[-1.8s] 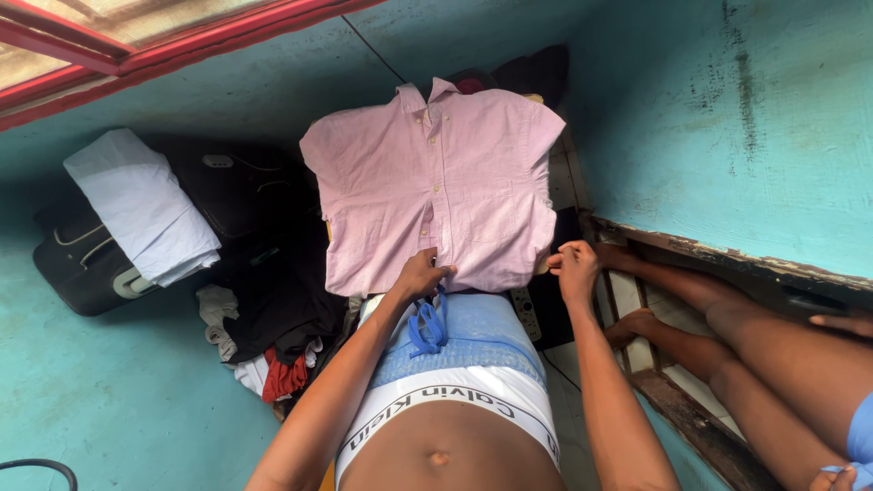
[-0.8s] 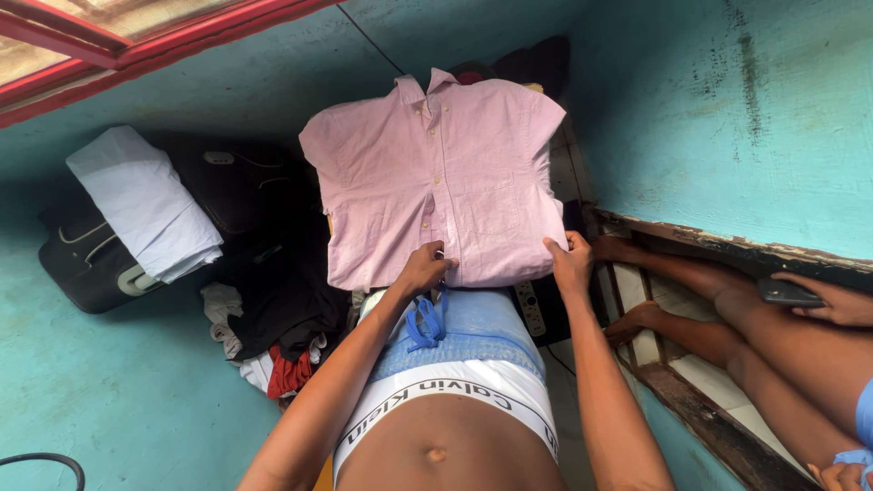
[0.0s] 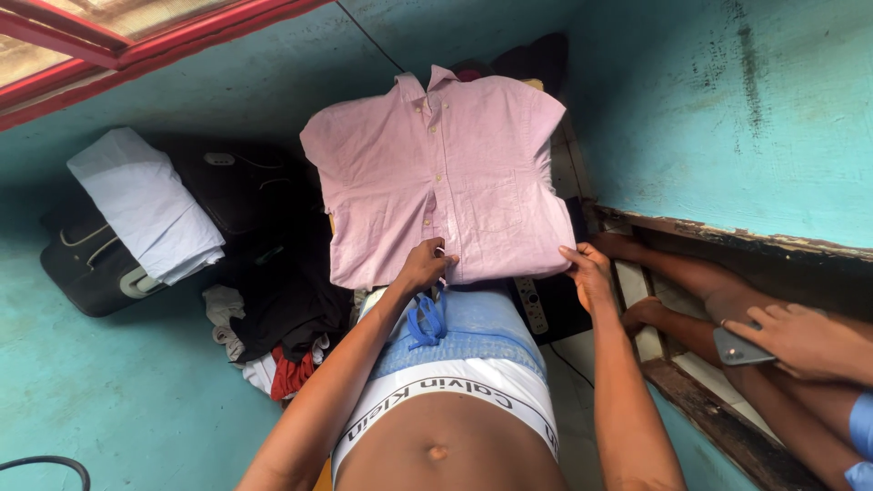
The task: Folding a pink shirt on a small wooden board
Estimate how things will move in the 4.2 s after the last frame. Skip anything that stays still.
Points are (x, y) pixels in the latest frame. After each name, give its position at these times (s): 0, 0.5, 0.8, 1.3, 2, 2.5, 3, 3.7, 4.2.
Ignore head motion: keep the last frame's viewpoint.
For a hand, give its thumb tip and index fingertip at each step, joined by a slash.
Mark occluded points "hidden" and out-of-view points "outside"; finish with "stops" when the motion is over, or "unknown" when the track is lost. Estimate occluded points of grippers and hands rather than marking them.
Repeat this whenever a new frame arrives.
left hand: (456, 257)/(445, 258) (453, 261)/(447, 257) (453, 262)/(448, 260) (422, 257)/(422, 255) (354, 271)/(351, 285) (355, 277)/(346, 281) (351, 276)/(345, 290) (352, 279)/(343, 286) (350, 276)/(333, 264)
right hand: (561, 249)/(564, 250) (551, 254)/(548, 256) (549, 265)/(558, 278) (560, 269)/(564, 282) (562, 269)/(561, 268) (521, 252)/(521, 246) (439, 254)/(447, 264) (459, 261)/(464, 267) (452, 244)/(470, 242)

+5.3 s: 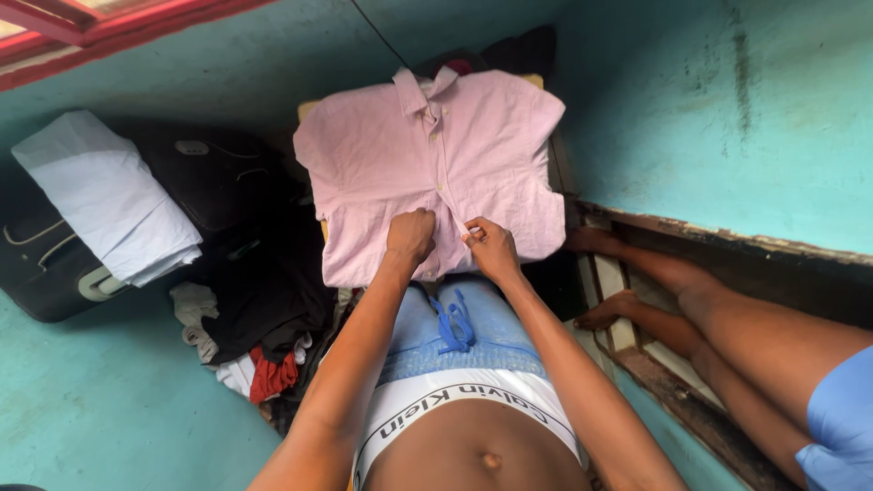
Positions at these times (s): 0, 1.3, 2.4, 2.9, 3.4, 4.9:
left hand: (425, 236)/(425, 226) (441, 237)/(431, 224) (434, 244)/(431, 239) (448, 234)/(430, 231) (440, 236)/(432, 230) (437, 242)/(437, 221)

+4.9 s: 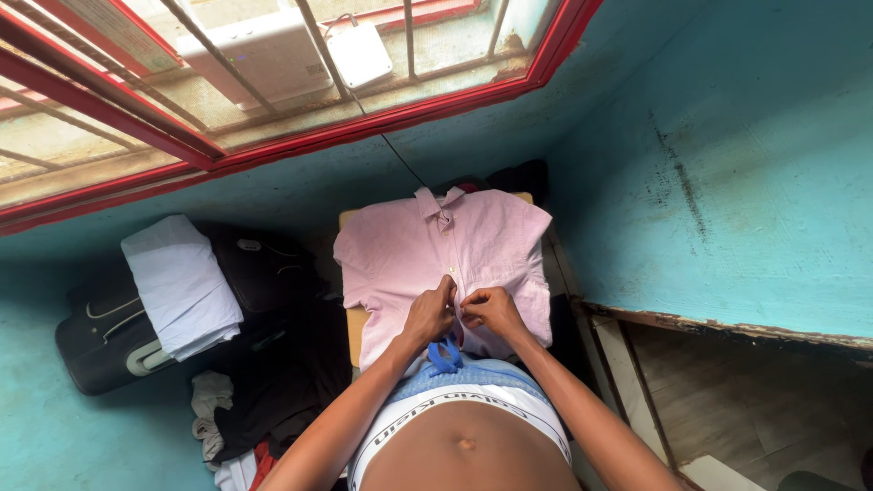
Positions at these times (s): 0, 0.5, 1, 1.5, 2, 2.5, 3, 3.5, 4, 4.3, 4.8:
left hand: (450, 309)/(449, 290) (470, 314)/(453, 301) (450, 307)/(454, 302) (438, 311)/(441, 305) (456, 301)/(451, 302) (458, 304)/(455, 306) (458, 304)/(455, 308) (457, 300)/(456, 304) (457, 299)/(447, 292) stops

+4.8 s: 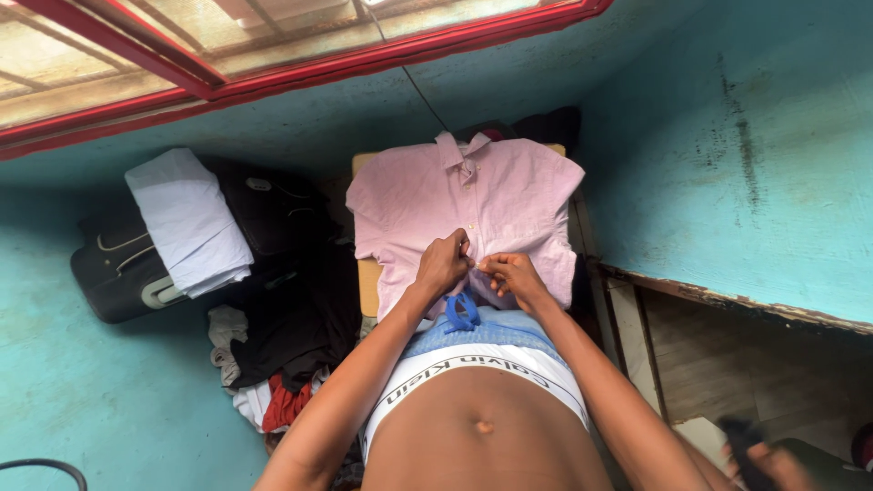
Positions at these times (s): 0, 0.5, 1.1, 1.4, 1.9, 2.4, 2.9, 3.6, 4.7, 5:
left hand: (472, 261)/(462, 251) (473, 262)/(460, 258) (450, 269)/(436, 266) (398, 276)/(385, 262) (388, 254)/(384, 277) (363, 205)/(368, 217) (385, 214)/(364, 193) (379, 268)/(369, 263) (435, 272)/(436, 261) (436, 259)/(438, 250)
right hand: (486, 265)/(482, 269) (477, 270)/(477, 269) (485, 270)/(485, 272) (529, 264)/(532, 253) (555, 254)/(573, 252) (587, 207)/(585, 198) (560, 203)/(560, 186) (554, 282)/(556, 274) (477, 272)/(470, 250) (481, 251)/(478, 244)

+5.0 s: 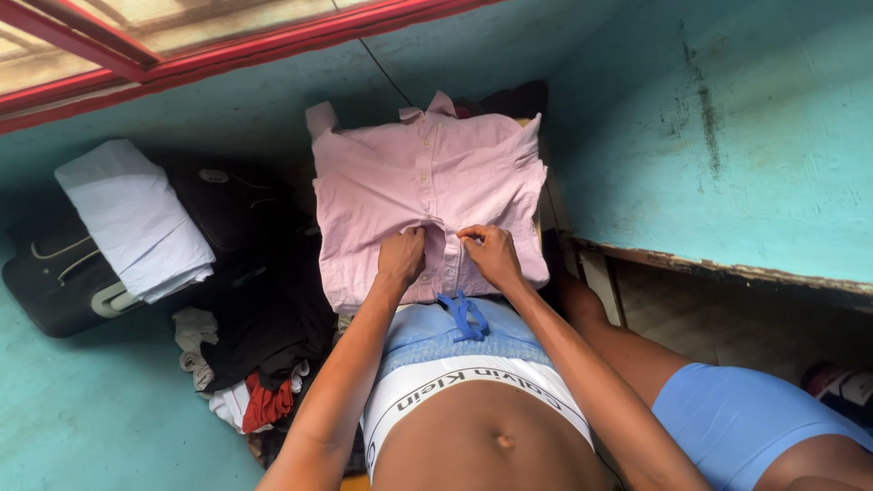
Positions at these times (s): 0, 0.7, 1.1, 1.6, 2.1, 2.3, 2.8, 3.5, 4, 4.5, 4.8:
left hand: (417, 250)/(418, 240) (418, 259)/(416, 258) (416, 266)/(415, 262) (419, 255)/(411, 249) (441, 252)/(422, 248) (444, 252)/(425, 248) (443, 248)/(424, 246) (435, 254)/(420, 254) (443, 244)/(428, 243) stops
right hand: (464, 241)/(460, 234) (457, 253)/(452, 247) (465, 244)/(465, 234) (459, 247)/(459, 243) (461, 238)/(459, 232) (454, 248)/(455, 243) (454, 249)/(454, 240) (456, 252)/(454, 249) (450, 251)/(453, 244) stops

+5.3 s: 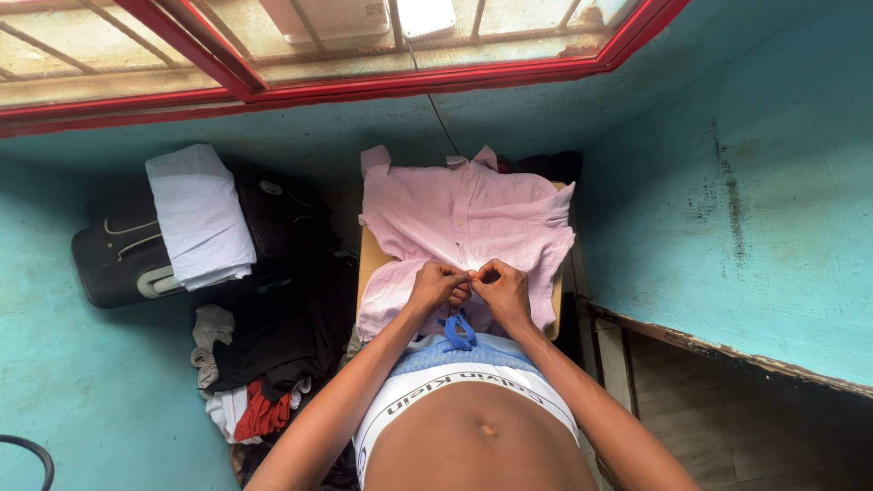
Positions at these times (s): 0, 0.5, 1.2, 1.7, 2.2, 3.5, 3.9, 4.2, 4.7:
left hand: (474, 272)/(470, 283) (463, 275)/(463, 281) (467, 274)/(463, 272) (466, 277)/(460, 274) (463, 284)/(458, 287) (377, 218)/(379, 226) (379, 219)/(373, 209) (385, 233)/(370, 222) (380, 273)/(364, 273)
right hand: (473, 278)/(480, 279) (473, 279)/(476, 276) (475, 277)/(482, 279) (477, 278)/(482, 273) (484, 283)/(483, 280) (580, 243)/(584, 220) (585, 229)/(591, 206) (562, 236)/(570, 211) (543, 307)/(562, 294)

